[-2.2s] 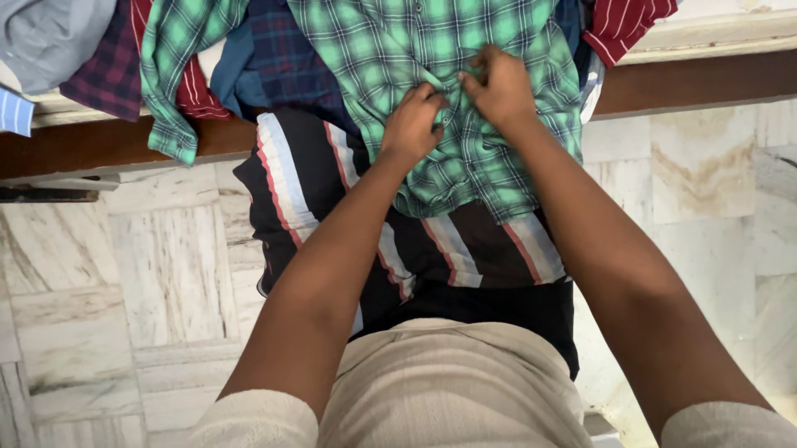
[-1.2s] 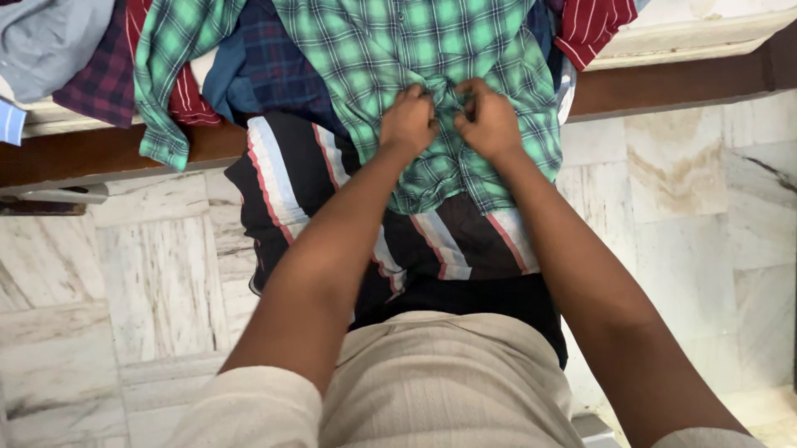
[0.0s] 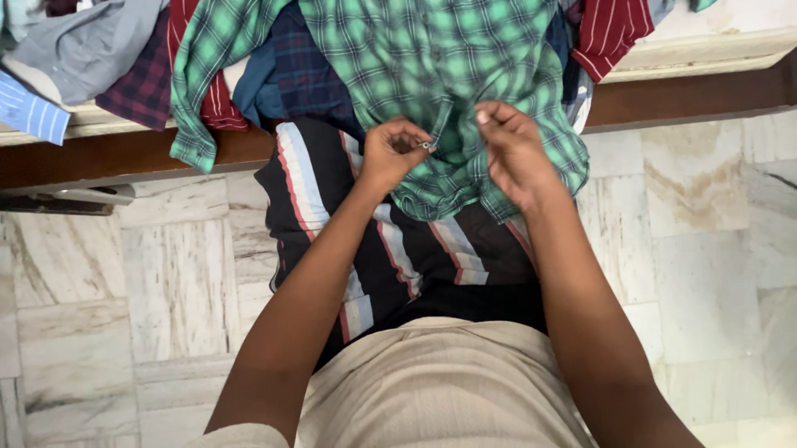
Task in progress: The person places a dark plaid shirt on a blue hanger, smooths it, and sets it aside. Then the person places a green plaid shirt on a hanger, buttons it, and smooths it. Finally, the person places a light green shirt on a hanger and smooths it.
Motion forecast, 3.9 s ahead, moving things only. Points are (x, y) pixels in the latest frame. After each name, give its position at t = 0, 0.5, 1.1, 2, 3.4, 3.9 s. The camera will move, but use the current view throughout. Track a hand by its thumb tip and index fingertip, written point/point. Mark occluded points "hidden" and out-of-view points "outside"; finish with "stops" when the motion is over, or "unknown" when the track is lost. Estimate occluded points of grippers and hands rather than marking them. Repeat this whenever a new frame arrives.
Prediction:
left hand: (433, 149)/(428, 141) (434, 148)/(425, 139) (437, 151)/(439, 142) (435, 151)/(433, 145) (483, 94)/(496, 74) (481, 92)/(475, 86)
right hand: (481, 120)/(475, 111) (451, 145)/(452, 143) (445, 147)/(449, 144) (444, 150)/(445, 145) (478, 107)/(479, 97) (489, 99)/(490, 90)

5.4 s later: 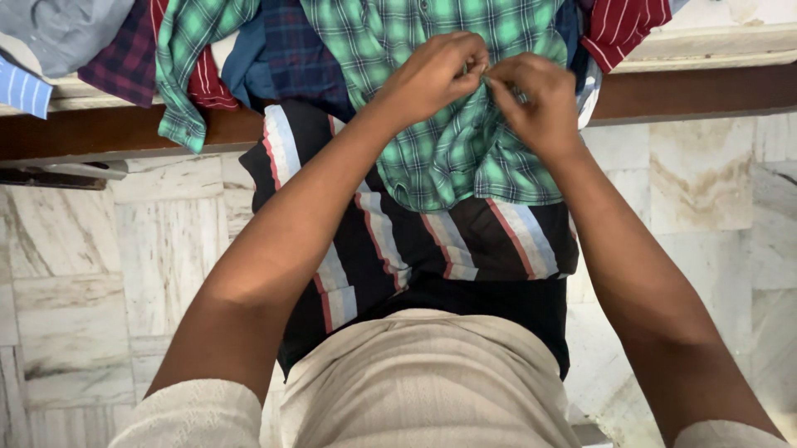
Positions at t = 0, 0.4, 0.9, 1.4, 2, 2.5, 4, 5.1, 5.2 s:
green plaid shirt: (442, 25) (441, 30) (443, 42) (436, 41) (437, 36) (438, 44) (435, 30) (444, 33) (442, 33)
left hand: (479, 69)/(475, 62) (483, 82)/(468, 79) (476, 144)/(476, 126) (467, 132)/(456, 117) (482, 116)/(471, 99) (492, 106)/(480, 94) (487, 85)/(490, 72) (482, 96)/(484, 85) (485, 94)/(484, 85)
right hand: (493, 80)/(495, 72) (501, 78)/(503, 68) (491, 125)/(492, 105) (489, 126)/(502, 124) (539, 92)/(543, 80) (496, 83)/(495, 91) (494, 92)/(499, 67) (494, 87)/(504, 86) (494, 89)/(502, 88)

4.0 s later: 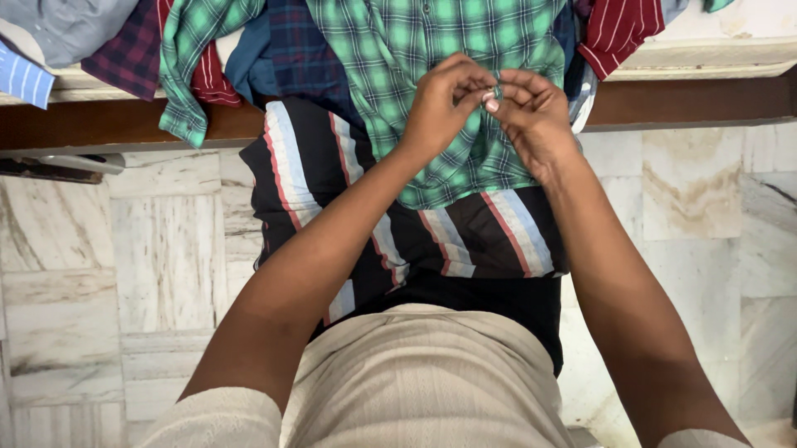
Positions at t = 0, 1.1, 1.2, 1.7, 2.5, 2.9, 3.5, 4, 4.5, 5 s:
green plaid shirt: (442, 40) (451, 43) (449, 43) (449, 45) (453, 44) (451, 47) (446, 39) (442, 33) (439, 22) (455, 14)
left hand: (491, 94)/(494, 82) (486, 105)/(489, 95) (489, 103)/(488, 94) (482, 103)/(481, 95) (488, 100)/(482, 94) (488, 101)/(491, 91) (518, 101)/(517, 89) (507, 95)/(509, 86) (498, 96)/(499, 90) outside
right hand: (498, 101)/(503, 77) (498, 96)/(507, 96) (497, 99)/(505, 97) (496, 103)/(500, 98) (493, 104)/(496, 98) (494, 105)/(501, 98) (517, 108)/(520, 96) (523, 102)/(524, 91) (510, 112)/(516, 102) (486, 78)/(490, 76)

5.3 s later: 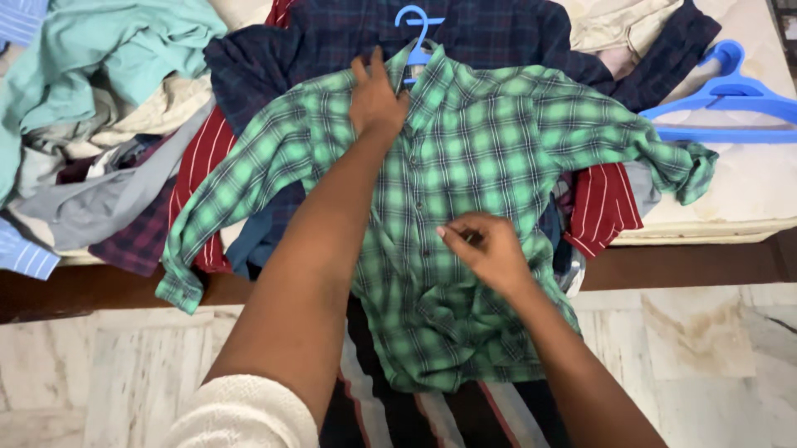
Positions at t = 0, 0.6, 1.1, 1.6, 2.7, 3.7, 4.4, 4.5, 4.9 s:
green plaid shirt: (446, 205) (433, 250) (439, 258) (439, 256) (440, 260) (451, 260) (455, 240) (446, 188) (441, 166)
blue plastic hanger: (418, 55) (422, 159) (426, 171) (425, 173) (425, 167) (443, 142) (486, 32) outside outside
left hand: (405, 96)/(378, 55) (394, 179)/(389, 156) (401, 176)/(392, 159) (390, 165)/(383, 158) (381, 160)/(376, 159) (360, 181)/(350, 168) (303, 132)/(306, 137) (260, 52)/(225, 13) outside
right hand: (441, 233)/(445, 235) (443, 165)/(461, 137) (477, 164)/(478, 181) (486, 160)/(485, 168) (498, 180)/(483, 172) (513, 162)/(528, 148) (651, 120)/(625, 116) (636, 27)/(628, 34) outside

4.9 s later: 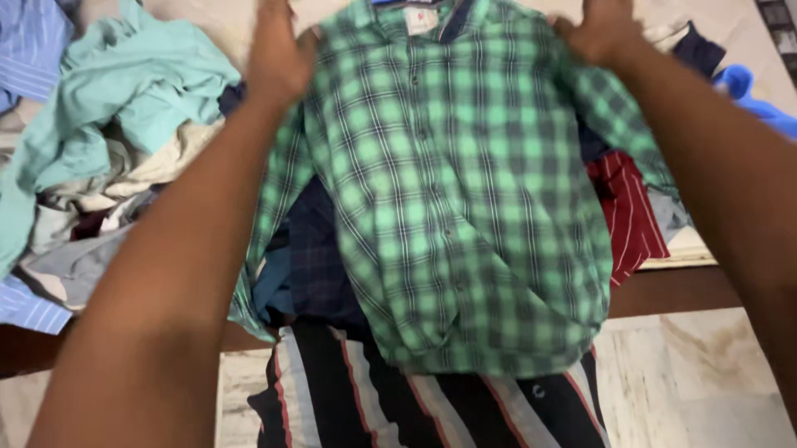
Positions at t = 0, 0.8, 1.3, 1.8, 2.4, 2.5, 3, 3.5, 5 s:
green plaid shirt: (455, 187) (451, 158) (443, 160) (445, 176) (446, 174) (447, 176) (449, 192) (447, 233) (447, 233)
blue plastic hanger: (405, 3) hidden hidden hidden hidden hidden hidden (438, 75) (438, 75)
left hand: (315, 30)/(291, 10) (343, 235)/(355, 231) (327, 289)/(331, 286) (320, 322)/(329, 310) (281, 273)/(261, 249) (274, 262)/(237, 210) (267, 276)/(235, 224) (241, 244)/(222, 210) unknown
right hand: (548, 14)/outside (549, 266)/(571, 242) (559, 273)/(567, 271) (576, 282)/(588, 290) (655, 221)/(670, 241) (686, 200)/(717, 192) (616, 215)/(615, 200) (432, 293)/(426, 213) (372, 248)/(391, 200)

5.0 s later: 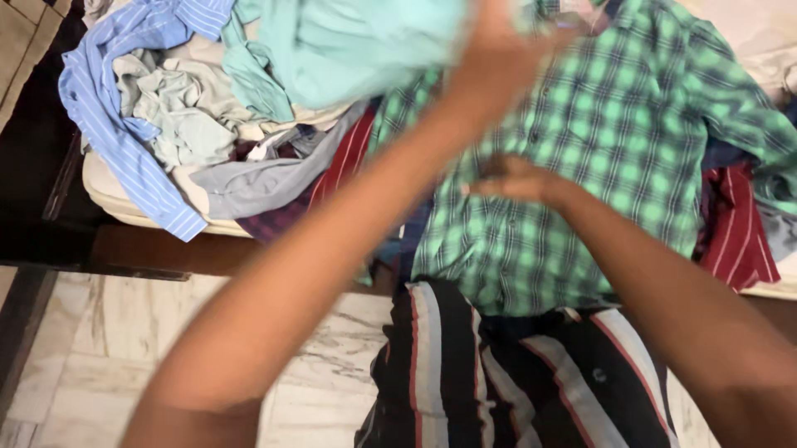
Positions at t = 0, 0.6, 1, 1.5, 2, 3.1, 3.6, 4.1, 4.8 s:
light green shirt: hidden (566, 79) (589, 100) (575, 185) (545, 201) (638, 206) (608, 341) (534, 233) (538, 208)
right hand: (467, 190)/(486, 160) (770, 26)/(674, 73) outside (796, 123)/(791, 95) (604, 184)/(621, 154) outside unknown

